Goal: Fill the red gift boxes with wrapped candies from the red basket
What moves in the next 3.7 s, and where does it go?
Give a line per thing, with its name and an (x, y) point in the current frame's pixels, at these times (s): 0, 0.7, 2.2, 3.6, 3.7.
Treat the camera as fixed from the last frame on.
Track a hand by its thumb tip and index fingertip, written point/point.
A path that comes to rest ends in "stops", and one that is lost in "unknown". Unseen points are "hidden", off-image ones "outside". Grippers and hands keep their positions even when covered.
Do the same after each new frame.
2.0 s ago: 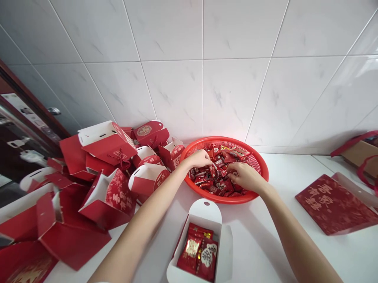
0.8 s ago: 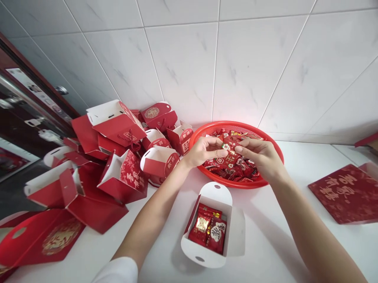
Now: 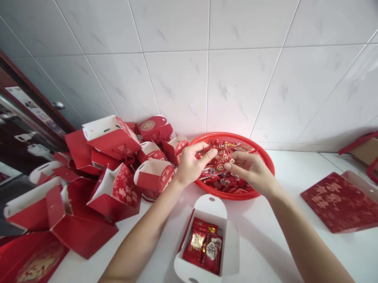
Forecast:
red patterned candy packet: (222, 158) (223, 159) (214, 223) (202, 227) (202, 227)
left hand: (218, 149)/(210, 158) (217, 153)/(210, 164) (207, 174)/(212, 168) (183, 212)/(188, 216) (183, 212)/(189, 217)
right hand: (224, 165)/(224, 166) (230, 161)/(234, 166) (226, 215)/(219, 226) (218, 222)/(213, 232) (219, 222)/(213, 232)

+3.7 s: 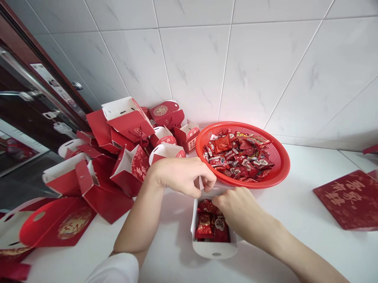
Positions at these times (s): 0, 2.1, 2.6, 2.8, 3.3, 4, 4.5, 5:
red gift box with gold emblem: (214, 226) (226, 225) (226, 225) (226, 225) (226, 225) (226, 225) (225, 221) (224, 218)
red patterned candy packet: (211, 208) (228, 208) (228, 208) (228, 208) (228, 208) (228, 208) hidden hidden
right hand: (228, 206)/(222, 214) (274, 204)/(266, 190) unknown

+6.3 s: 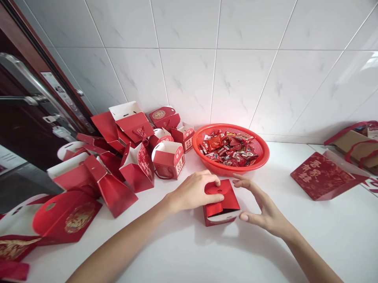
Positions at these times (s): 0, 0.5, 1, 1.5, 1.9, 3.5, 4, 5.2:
red gift box with gold emblem: (221, 203) (221, 205) (223, 204) (223, 205) (290, 177) (330, 183) stops
red gift box with white double-happiness panel: (168, 160) (168, 160) (168, 160) (168, 160) (168, 160) (170, 163) (177, 168) (210, 195)
left hand: (222, 197)/(219, 189) (223, 205)/(219, 193) (226, 199)/(221, 195) (226, 192)/(224, 194) (227, 188)/(226, 190) (180, 149)/(183, 147) (182, 164)/(170, 175) (207, 203)/(215, 185)
right hand: (237, 212)/(232, 187) (230, 194)/(227, 186) (225, 215)/(222, 193) (214, 221)/(219, 193) (285, 172)/(292, 168) (283, 172)/(283, 170) (274, 171)/(274, 166) (233, 188)/(222, 184)

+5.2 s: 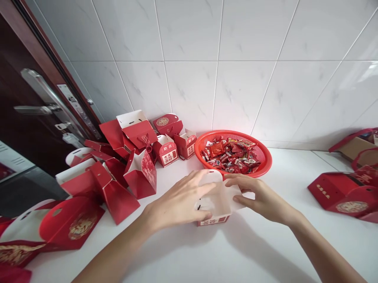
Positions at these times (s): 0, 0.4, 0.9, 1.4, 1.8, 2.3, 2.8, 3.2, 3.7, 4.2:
dark red candy with white label: hidden hidden hidden hidden (240, 151) (241, 147) (241, 146) (238, 146) (238, 145) (246, 142)
left hand: (210, 211)/(217, 193) (209, 211)/(212, 192) (215, 198)/(218, 189) (218, 152)/(220, 152) (224, 163)/(225, 163) (225, 170)/(223, 166) (226, 154)/(227, 151) (222, 155)/(222, 149) (217, 155)/(220, 153) (220, 145)/(218, 143)
right hand: (236, 196)/(225, 192) (232, 197)/(228, 195) (240, 183)/(234, 181) (239, 166)/(240, 164) (237, 153)/(242, 152) (238, 148)/(243, 148) (239, 149)/(241, 144) (236, 149)/(238, 144) (238, 149)/(238, 145) (244, 143)/(246, 142)

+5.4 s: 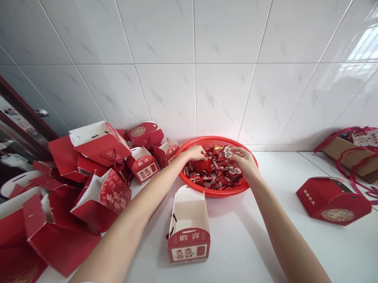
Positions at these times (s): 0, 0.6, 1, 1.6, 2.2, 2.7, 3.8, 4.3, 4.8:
dark red candy with white label: (229, 153) (228, 152) hidden hidden (216, 149) (221, 147) (223, 150) (220, 148) (221, 146)
red patterned candy packet: (201, 165) (205, 166) (203, 167) (211, 158) (210, 162) (213, 157) (213, 161) (211, 158) (210, 157)
left hand: (209, 160)/(203, 158) (207, 166)/(205, 160) (208, 163)/(207, 160) (203, 149)/(203, 155) (208, 156)/(206, 160) (199, 147)/(202, 152) (208, 162)/(205, 160) (208, 157)/(204, 155) (206, 157)/(199, 154)
right hand: (228, 158)/(229, 150) (225, 155)/(226, 149) (204, 171)/(206, 171) (211, 157)/(215, 156) (216, 152)/(218, 157) (220, 147)/(221, 154) (219, 151)/(222, 156) (218, 149)/(218, 153) (222, 151)/(221, 143)

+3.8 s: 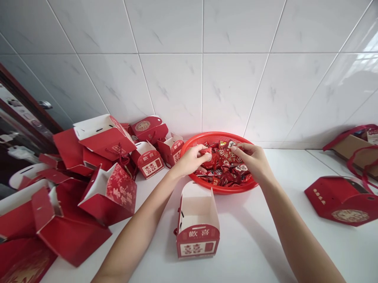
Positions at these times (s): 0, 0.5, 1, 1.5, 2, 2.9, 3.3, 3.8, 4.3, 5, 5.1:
dark red candy with white label: (232, 145) (230, 143) (230, 141) (243, 140) (242, 144) (243, 143) (265, 135) (271, 132) (271, 132) (267, 135) (267, 135)
red patterned candy packet: (221, 156) (220, 153) (219, 153) (218, 154) (218, 153) (233, 150) (252, 144) (258, 143) (259, 143) (254, 146) (253, 146)
left hand: (215, 157)/(212, 156) (217, 153)/(211, 150) (215, 152)/(207, 149) (212, 152)/(205, 151) (212, 151)/(207, 151) (196, 145)/(197, 141) (196, 140)/(199, 140) (206, 151)/(205, 147) (204, 157)/(202, 153) (220, 151)/(210, 160) (218, 148)/(211, 158)
right hand: (228, 146)/(230, 152) (228, 144)/(227, 149) (231, 146)/(229, 138) (236, 144)/(242, 139) (234, 144)/(238, 143) (236, 140)/(241, 140) (262, 129)/(266, 134) (267, 128)/(270, 131) (263, 129)/(264, 131) (256, 131)/(258, 133) (256, 132)/(257, 134)

